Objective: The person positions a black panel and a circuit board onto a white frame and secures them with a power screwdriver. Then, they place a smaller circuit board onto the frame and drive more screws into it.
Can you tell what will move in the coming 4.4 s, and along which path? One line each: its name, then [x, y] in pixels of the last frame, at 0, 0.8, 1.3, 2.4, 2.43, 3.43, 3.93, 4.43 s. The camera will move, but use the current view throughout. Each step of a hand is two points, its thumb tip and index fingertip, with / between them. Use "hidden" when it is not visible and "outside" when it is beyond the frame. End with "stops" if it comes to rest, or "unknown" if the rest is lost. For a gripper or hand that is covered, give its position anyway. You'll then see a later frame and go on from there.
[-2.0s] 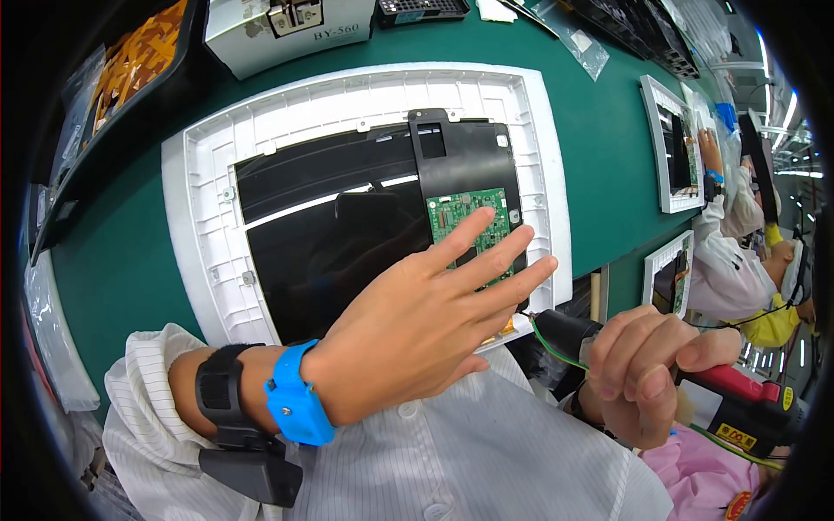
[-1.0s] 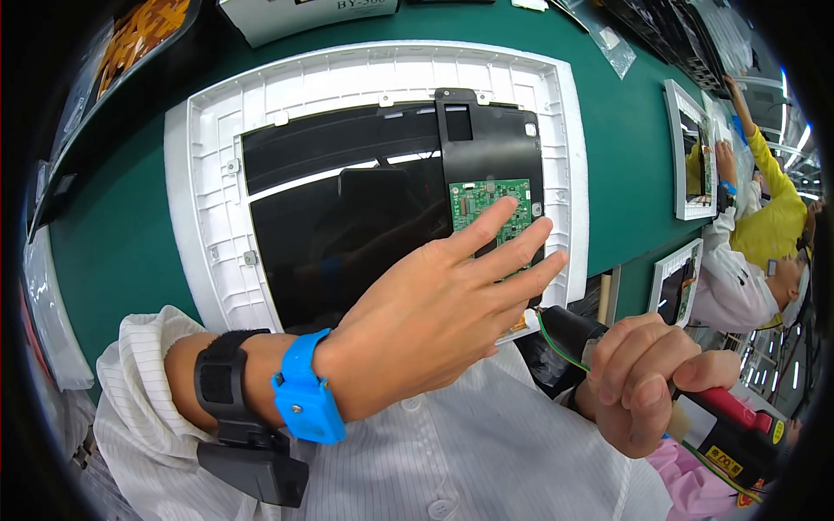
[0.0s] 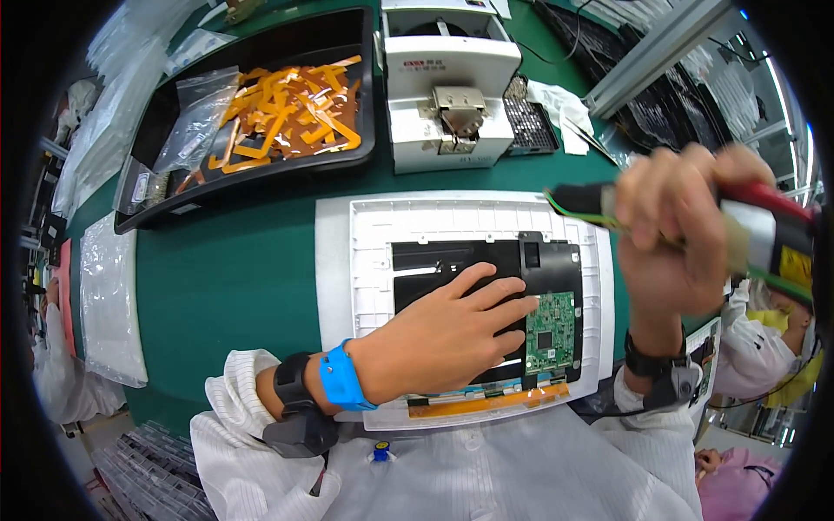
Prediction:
red and black power screwdriver: [723, 232] [670, 209] [686, 399] [639, 407] [638, 406] [648, 418] [648, 383] [644, 387]
left hand: [493, 362]/[513, 335] [469, 384]/[478, 369] [493, 403]/[495, 395] [508, 398]/[497, 397] [509, 398]/[496, 397] [510, 401]/[502, 400] [501, 389]/[503, 372] [504, 379]/[496, 378]
right hand: [692, 193]/[714, 151] [649, 173]/[650, 170] [677, 406]/[707, 375] [614, 409]/[653, 382] [614, 407]/[653, 381] [597, 425]/[644, 391] [613, 379]/[649, 351] [620, 388]/[660, 358]

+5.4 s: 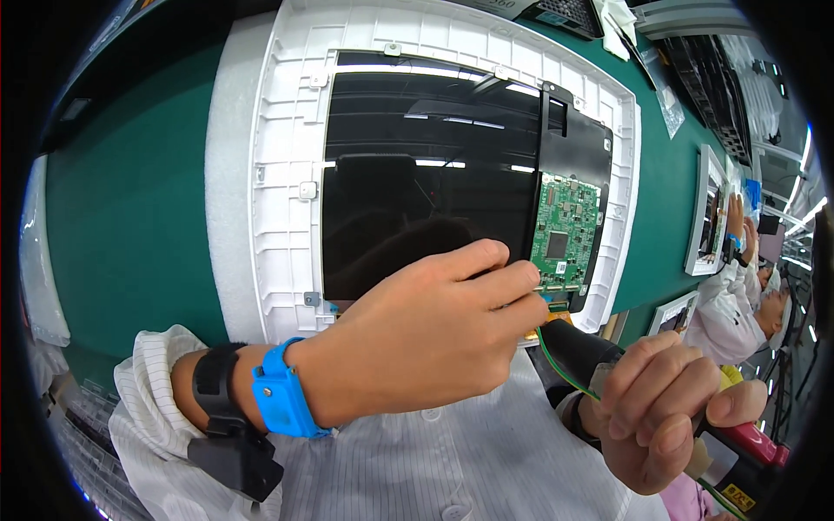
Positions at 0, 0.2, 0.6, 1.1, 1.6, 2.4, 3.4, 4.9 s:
red and black power screwdriver: [688, 427] [690, 433] [686, 443] [684, 442] [696, 431] [688, 434] [798, 179] hidden
white frame with black panel: [463, 182] [463, 182] [463, 182] [463, 182] [463, 182] [463, 182] [463, 182] [443, 189]
left hand: [481, 338]/[487, 322] [477, 343]/[480, 330] [485, 345]/[483, 332] [482, 343]/[482, 331] [496, 338]/[496, 324] [496, 337]/[498, 323] [481, 323]/[472, 330] [248, 140]/[243, 121]
right hand: [672, 435]/[716, 409] [678, 441]/[717, 419] [677, 455]/[717, 428] [669, 451]/[713, 426] [686, 430]/[726, 406] [670, 427]/[709, 411] unknown

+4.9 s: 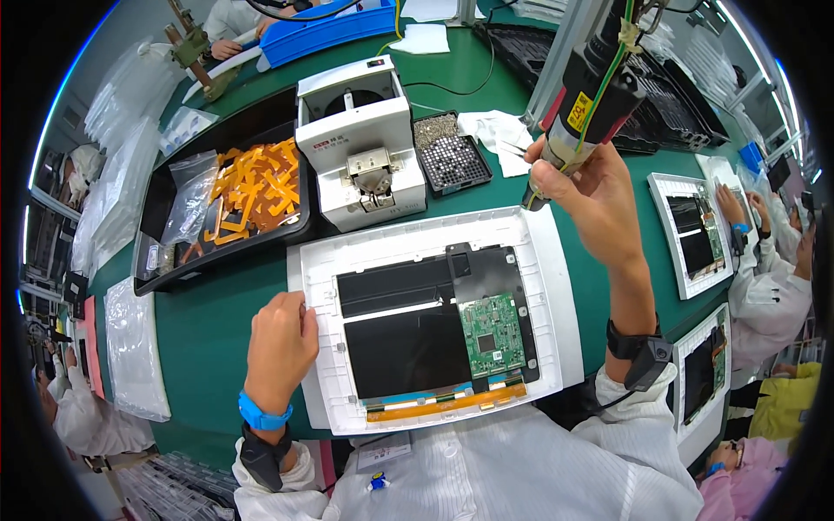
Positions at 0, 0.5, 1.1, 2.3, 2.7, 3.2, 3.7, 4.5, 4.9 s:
red and black power screwdriver: [586, 111] [537, 99] [545, 152] stops
white frame with black panel: [437, 323] [415, 351] [418, 354] [436, 338] [413, 367] [413, 355] stops
left hand: [308, 313]/[303, 303] [295, 339]/[287, 326] [296, 342]/[291, 328] [300, 338]/[296, 337] [296, 465]/[290, 457] [399, 474]/[405, 476] [352, 462]/[348, 460] [477, 272]/[474, 266] [463, 307]/[462, 303]
right hand: [533, 170]/[542, 135] [484, 190]/[496, 145] [549, 269]/[566, 249] [556, 277]/[566, 255] [543, 279]/[554, 259] [570, 261]/[575, 237] [586, 260]/[590, 240] [547, 292]/[555, 274] [547, 290]/[556, 273]

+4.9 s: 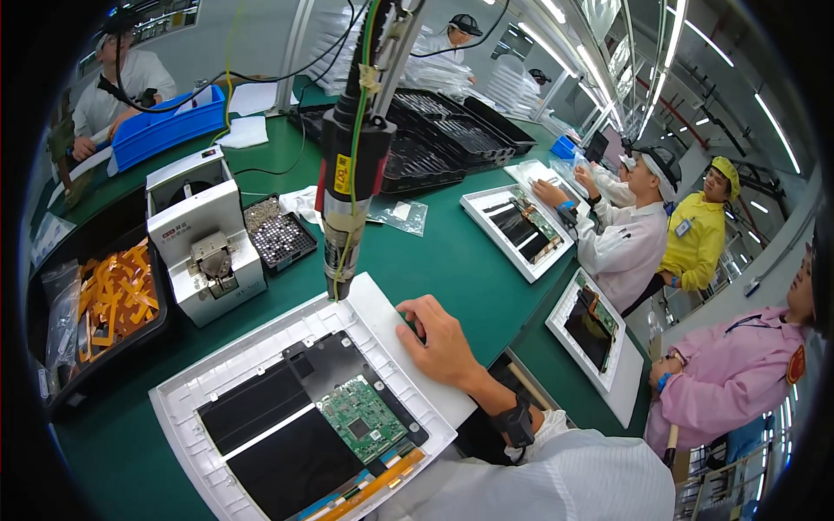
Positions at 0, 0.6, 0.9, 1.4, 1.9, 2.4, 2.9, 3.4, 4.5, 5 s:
small green circuit board: hidden hidden hidden outside [363, 493] [326, 418] [311, 340] [322, 319] [330, 311] [333, 322]
left hand: [336, 383]/[334, 381] [339, 420]/[339, 422] [345, 436]/[346, 440] outside outside [326, 445]/[308, 474] [316, 374]/[313, 406] [287, 320]/[282, 315] [297, 319]/[292, 321] [299, 381]/[304, 342]
right hand: [401, 328]/[402, 310] [401, 329]/[401, 310] [408, 326]/[409, 306] [445, 291]/[440, 271] [412, 439]/[367, 436] [381, 374]/[345, 356] [341, 361]/[331, 358] [335, 311]/[345, 319] [358, 322]/[343, 284] [361, 329]/[345, 297]

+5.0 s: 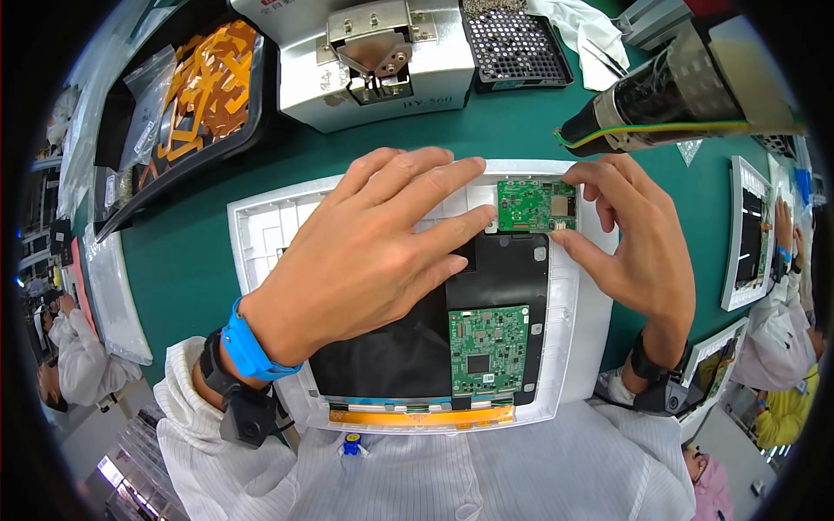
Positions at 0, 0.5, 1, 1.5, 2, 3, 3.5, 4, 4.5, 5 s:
red and black power screwdriver: [736, 72] [736, 72] [736, 72] [736, 72] [736, 72] [755, 83] [757, 65] [764, 102] [769, 124] [776, 130]
black perforated screw tray: [513, 42] [513, 42] [513, 42] [513, 42] [513, 42] [513, 42] [513, 42] [513, 27] [515, 48] [517, 75]
left hand: [446, 263]/[483, 217] [464, 265]/[501, 208] [459, 264]/[499, 208] unknown
right hand: [565, 237]/[573, 184] [566, 238]/[575, 189] [561, 237]/[563, 220] [562, 234]/[565, 221] [562, 233]/[563, 219] [654, 84]/outside outside [701, 46]/[729, 47] [720, 86]/[740, 81] [712, 61]/[741, 60]

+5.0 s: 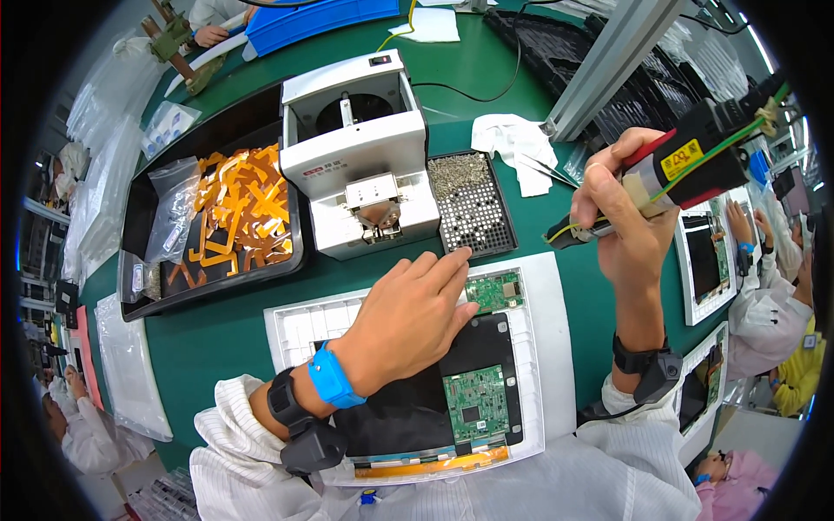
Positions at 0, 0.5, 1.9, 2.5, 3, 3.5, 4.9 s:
red and black power screwdriver: [671, 169] [686, 173] [680, 173] [654, 245] [643, 241] stops
left hand: [469, 307]/[462, 269] [454, 354]/[480, 308] [451, 354]/[476, 305] [458, 350]/[474, 303] [459, 345]/[472, 304] unknown
right hand: [587, 166]/[614, 147] [569, 139]/[587, 110] [569, 149]/[580, 126] [539, 239]/[549, 197] [525, 239]/[532, 201] [523, 238]/[531, 198] [520, 244]/[531, 208]

